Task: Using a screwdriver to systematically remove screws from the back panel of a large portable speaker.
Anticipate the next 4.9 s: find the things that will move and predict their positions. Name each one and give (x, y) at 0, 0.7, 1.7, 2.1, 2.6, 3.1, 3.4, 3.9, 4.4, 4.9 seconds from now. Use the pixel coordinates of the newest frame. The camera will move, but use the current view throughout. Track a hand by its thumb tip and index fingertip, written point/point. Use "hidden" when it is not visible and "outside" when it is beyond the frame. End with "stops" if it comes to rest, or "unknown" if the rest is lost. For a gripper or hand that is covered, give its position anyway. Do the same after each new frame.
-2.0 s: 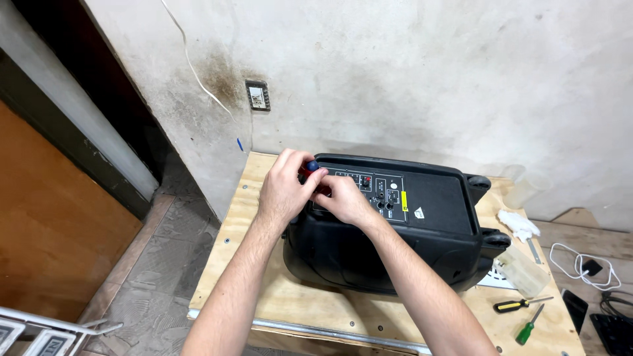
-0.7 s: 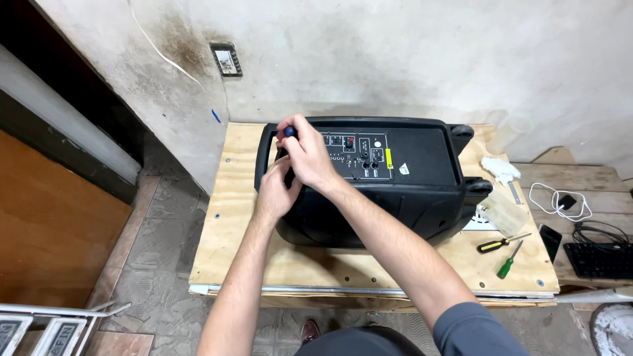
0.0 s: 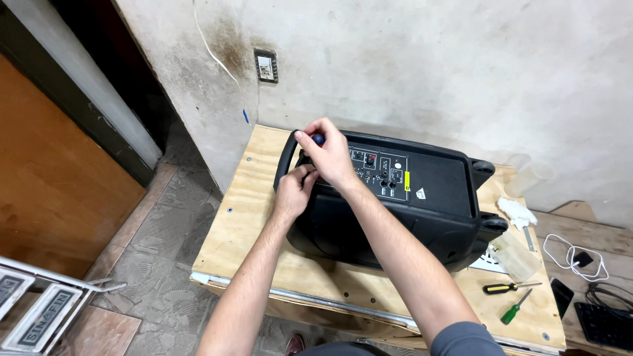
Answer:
right hand: (296, 136)/(303, 137) (308, 142)/(313, 124) (316, 136)/(309, 125) (318, 135)/(308, 126) (313, 137)/(305, 131) (310, 138)/(309, 126) (309, 136)/(314, 128) (309, 139)/(314, 126) (318, 136)/(311, 127) (321, 137)/(311, 126)

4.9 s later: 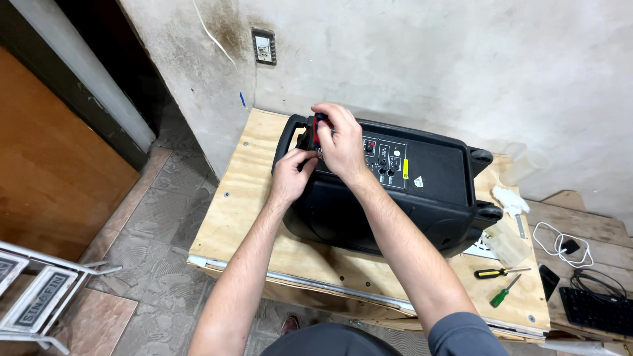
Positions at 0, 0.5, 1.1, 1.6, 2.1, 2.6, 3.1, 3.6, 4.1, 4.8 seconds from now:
red and blue screwdriver: (318, 131) (323, 122) (359, 113) (381, 130) (384, 149) (376, 150) (376, 144) (368, 145) (371, 131) (370, 158)
left hand: (317, 158)/(319, 153) (322, 156)/(319, 153) (320, 159)/(320, 151) (321, 163)/(316, 163) (347, 153)/(343, 151) (340, 136)/(350, 142) (335, 128)/(351, 142) (332, 129)/(347, 141) (335, 128)/(350, 142) (336, 132)/(350, 140)
right hand: (322, 120)/(312, 108) (309, 129)/(322, 100) (347, 110)/(352, 94) (370, 132)/(378, 121) (381, 160)/(382, 142) (377, 161)/(376, 144) (382, 156)/(377, 141) (364, 160)/(368, 146) (362, 150)/(368, 133) (365, 177)/(372, 160)

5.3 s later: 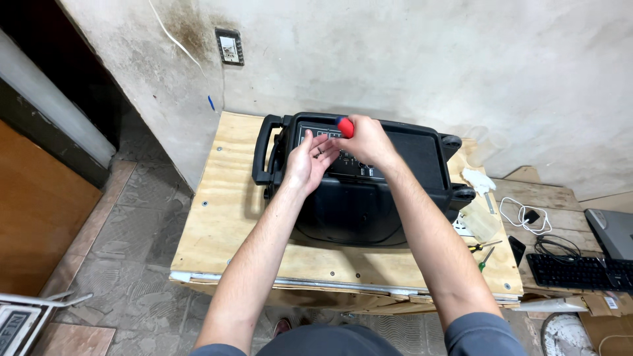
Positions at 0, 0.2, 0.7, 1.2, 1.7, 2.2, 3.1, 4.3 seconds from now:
red and blue screwdriver: (347, 128) (340, 138) (344, 140) (360, 150) (440, 173) (517, 199) (496, 210) (494, 207)
small black screws: (319, 153) (314, 154) (312, 156) (342, 165) (415, 185) (485, 209) (465, 216) (468, 214)
left hand: (308, 130)/(325, 137) (305, 132)/(316, 138) (304, 132)/(316, 137) (342, 137)/(344, 154) (424, 160)/(421, 176) (491, 192)/(493, 200) (470, 200)/(462, 210) (480, 199)/(456, 209)
right hand: (337, 145)/(346, 132) (337, 154)/(341, 142) (337, 154)/(345, 140) (346, 155)/(358, 151) (423, 177)/(436, 174) (499, 199)/(511, 204) (482, 208)/(488, 214) (480, 206)/(485, 212)

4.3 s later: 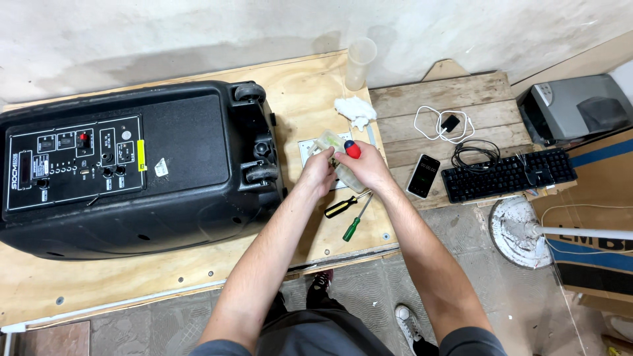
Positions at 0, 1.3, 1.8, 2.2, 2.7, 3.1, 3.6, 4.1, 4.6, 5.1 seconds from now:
red and blue screwdriver: (353, 150) (135, 148) (131, 147) (173, 149) (196, 148) (183, 144) (193, 152) (179, 166) (182, 165) (189, 166)
left hand: (336, 143)/(325, 155) (138, 164)/(173, 174) (11, 154)/(22, 153) (49, 171)/(44, 168) (47, 168)/(41, 169) (41, 169)/(39, 170) (43, 171)/(46, 172) (44, 170)/(47, 172) (42, 174)/(45, 171) (48, 181)/(43, 173)
right hand: (335, 154)/(345, 157) (96, 148)/(121, 154) (110, 113)/(125, 138) (172, 116)/(170, 135) (190, 124)/(194, 136) (171, 121)/(179, 132) (182, 147)/(198, 130) (178, 178)/(174, 154) (188, 173)/(178, 161) (191, 171)/(186, 164)

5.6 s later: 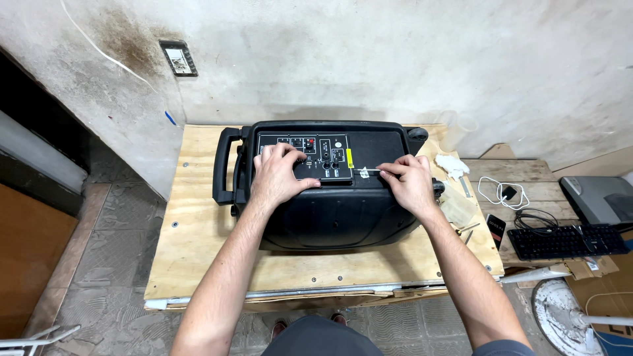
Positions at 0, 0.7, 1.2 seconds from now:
red and blue screwdriver: (381, 170) (380, 166) (395, 155)
left hand: (321, 184)/(304, 159) (308, 176)/(307, 163) (307, 175)/(305, 164)
right hand: (382, 172)/(380, 166) (382, 168)/(380, 162) (392, 162)/(397, 154)

